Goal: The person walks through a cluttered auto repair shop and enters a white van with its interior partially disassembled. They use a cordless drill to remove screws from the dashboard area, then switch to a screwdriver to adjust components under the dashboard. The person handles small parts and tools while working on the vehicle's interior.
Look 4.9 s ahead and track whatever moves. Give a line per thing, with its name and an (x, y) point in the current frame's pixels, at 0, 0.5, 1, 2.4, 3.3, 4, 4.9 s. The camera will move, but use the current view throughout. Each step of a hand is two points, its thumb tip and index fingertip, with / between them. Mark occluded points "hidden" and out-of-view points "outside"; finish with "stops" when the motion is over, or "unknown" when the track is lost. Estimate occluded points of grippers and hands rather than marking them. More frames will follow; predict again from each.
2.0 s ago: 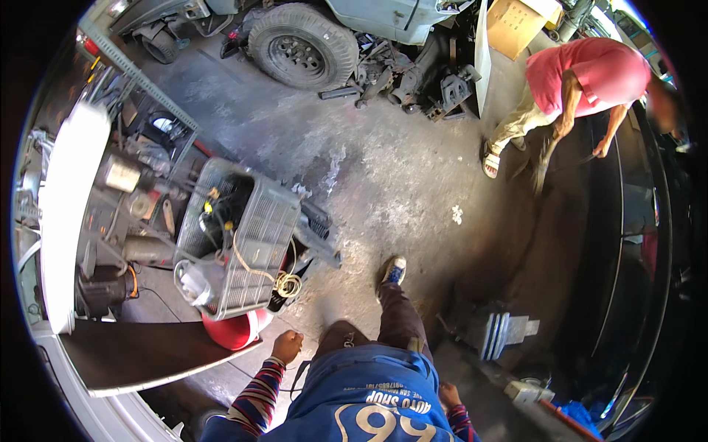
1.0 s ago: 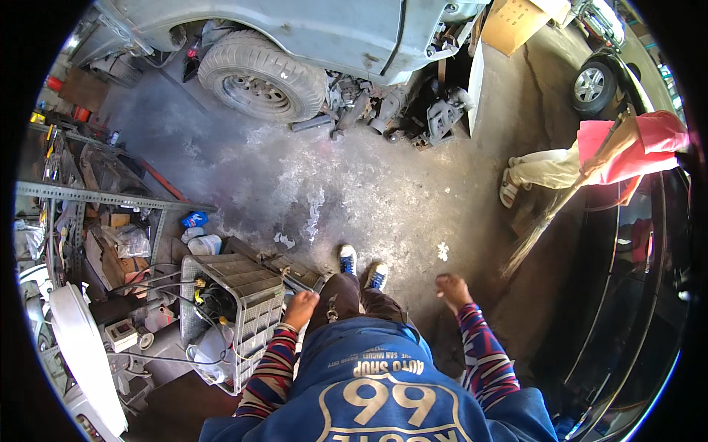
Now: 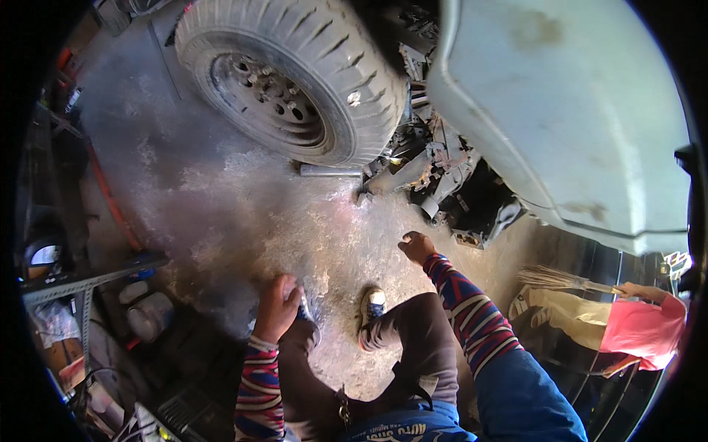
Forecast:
L-shaped metal socket wrench: hidden hidden hidden (404, 167) outside outside outside
left hand: (299, 288)/(294, 281) (253, 174)/(253, 151) (348, 164)/(333, 129) (331, 181)/(331, 163) outside outside outside
right hand: (397, 244)/(404, 238) (389, 168)/(393, 168) (409, 155)/(412, 151) (407, 149)/(405, 150) outside outside outside

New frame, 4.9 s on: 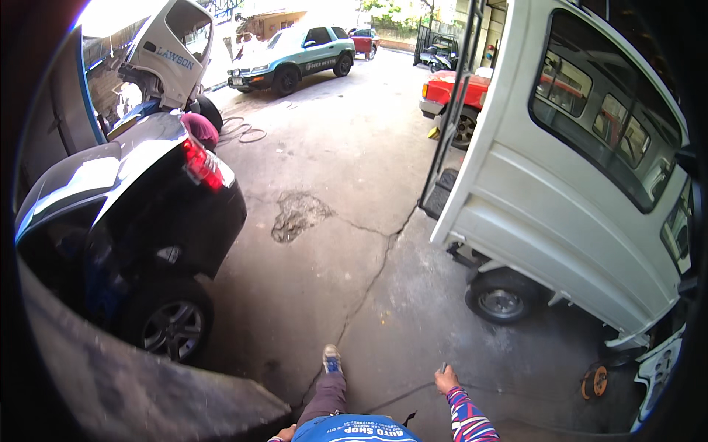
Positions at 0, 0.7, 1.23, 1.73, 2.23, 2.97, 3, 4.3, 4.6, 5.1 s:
L-shaped metal socket wrench: (445, 368) (404, 272) (404, 175) (432, 148) (451, 130) (498, 135) (501, 135) (598, 184) (610, 200) (614, 214)
left hand: (299, 420)/(296, 433) (297, 258)/(296, 268) (322, 194)/(316, 203) (366, 130)/(364, 135) (390, 133)/(387, 136) (474, 118)/(471, 122) (477, 120)/(474, 125) (568, 172)/(563, 173) (575, 185)/(571, 185) (615, 213)/(613, 214)
right hand: (434, 374)/(439, 374) (400, 269)/(401, 272) (400, 176)/(401, 179) (422, 185)/(422, 189) (448, 128)/(448, 131) (500, 135)/(500, 137) (503, 135)/(503, 137) (597, 182)/(597, 184) (610, 198)/(609, 200) (615, 216)/(614, 216)

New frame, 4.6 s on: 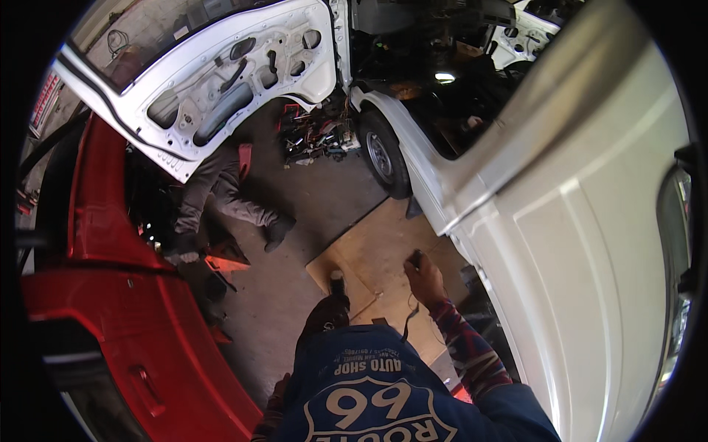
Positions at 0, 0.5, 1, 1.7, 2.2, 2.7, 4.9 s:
L-shaped metal socket wrench: (415, 261) (435, 218) (421, 106) (436, 88) (447, 94) (451, 93) (446, 91)
small metal hammer: hidden hidden hidden hidden (371, 92) (388, 69) (458, 61)
left hand: (294, 372)/(293, 377) (267, 190)/(267, 195) (325, 94)/(326, 98) (369, 96)/(367, 95) (368, 95)/(367, 94) (383, 73)/(381, 74) (451, 56)/(456, 59)
right hand: (407, 263)/(410, 260) (433, 210)/(432, 214) (420, 102)/(424, 105) (441, 83)/(443, 94) (452, 92)/(456, 99) (452, 93)/(458, 94) (445, 92)/(448, 88)

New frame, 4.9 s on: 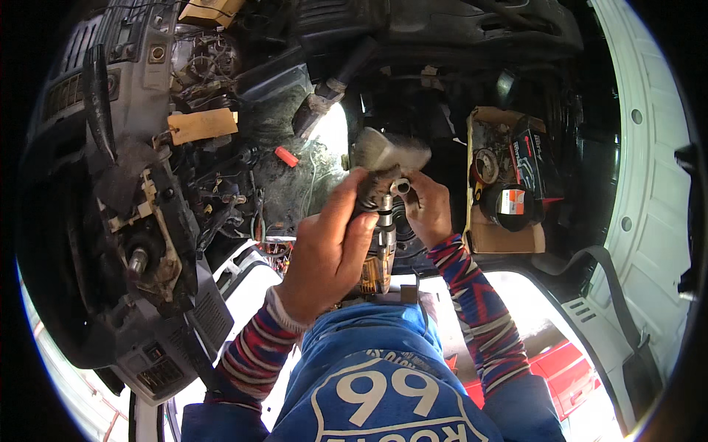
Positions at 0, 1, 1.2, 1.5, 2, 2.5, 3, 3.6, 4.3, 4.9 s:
L-shaped metal socket wrench: (402, 187) (397, 183) (398, 182) (400, 183) (406, 182) (421, 181) (431, 210) (414, 196) (410, 199) (413, 222)
small metal hammer: (379, 177) (360, 180) (363, 189) (381, 183) (366, 169) (348, 180) (306, 203) (313, 180) (321, 191) (321, 191)
steel drill bit: (383, 146) (383, 146) (383, 146) (383, 146) (383, 146) (383, 146) (383, 146) (383, 146) (358, 160) hidden
left hand: (367, 213)/(363, 172) (353, 214)/(349, 181) (356, 221)/(351, 177) (366, 227)/(361, 177) (357, 209)/(351, 171) (341, 213)/(341, 193) (311, 204)/(311, 198) (330, 166)/(325, 162) (357, 166)/(362, 163) (339, 143)/(340, 146)
right hand: (402, 189)/(394, 176) (400, 185)/(391, 169) (401, 182)/(392, 168) (401, 182)/(394, 171) (401, 182)/(398, 171) (413, 186)/(415, 175) (426, 216)/(427, 209) (396, 189)/(405, 184) (401, 200)/(405, 187) (411, 230)/(415, 211)

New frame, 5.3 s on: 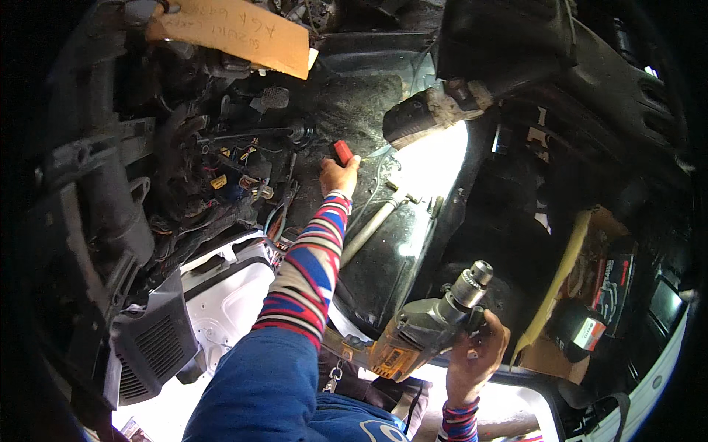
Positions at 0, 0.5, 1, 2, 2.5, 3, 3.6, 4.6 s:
corded work lamp with black handle: (439, 112) (439, 112) (449, 112) (408, 68) outside (392, 33) (411, 61) (428, 75)
left hand: (354, 157)/(334, 163) (328, 154)/(325, 161) (454, 123)/(448, 81) (411, 99)/(392, 43) outside (394, 35)/(370, 12) (417, 78)/(405, 53) (439, 69)/(433, 70)
right hand: (462, 336)/(488, 314) (492, 335)/(502, 312) (516, 325)/(544, 299) unknown

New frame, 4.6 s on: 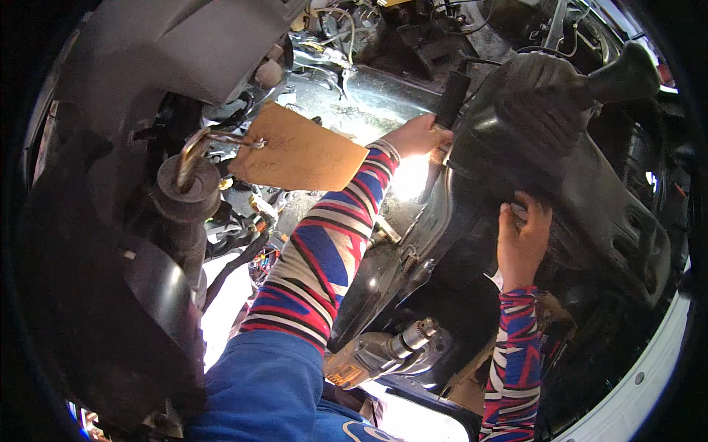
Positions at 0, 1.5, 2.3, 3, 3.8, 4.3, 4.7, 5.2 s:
corded work lamp with black handle: (439, 135) (427, 150) (425, 165) (423, 165) (442, 130) (442, 124) stops
left hand: (451, 136)/(446, 132) (435, 160)/(433, 162) (435, 192)/(437, 169) (435, 189)/(433, 152) (442, 145)/(437, 126) (440, 137)/(438, 115) (440, 129)/(436, 110) (434, 133)/(424, 117)
right hand: (506, 206)/(521, 194) (585, 153)/(591, 148) (585, 157)/(593, 152) unknown

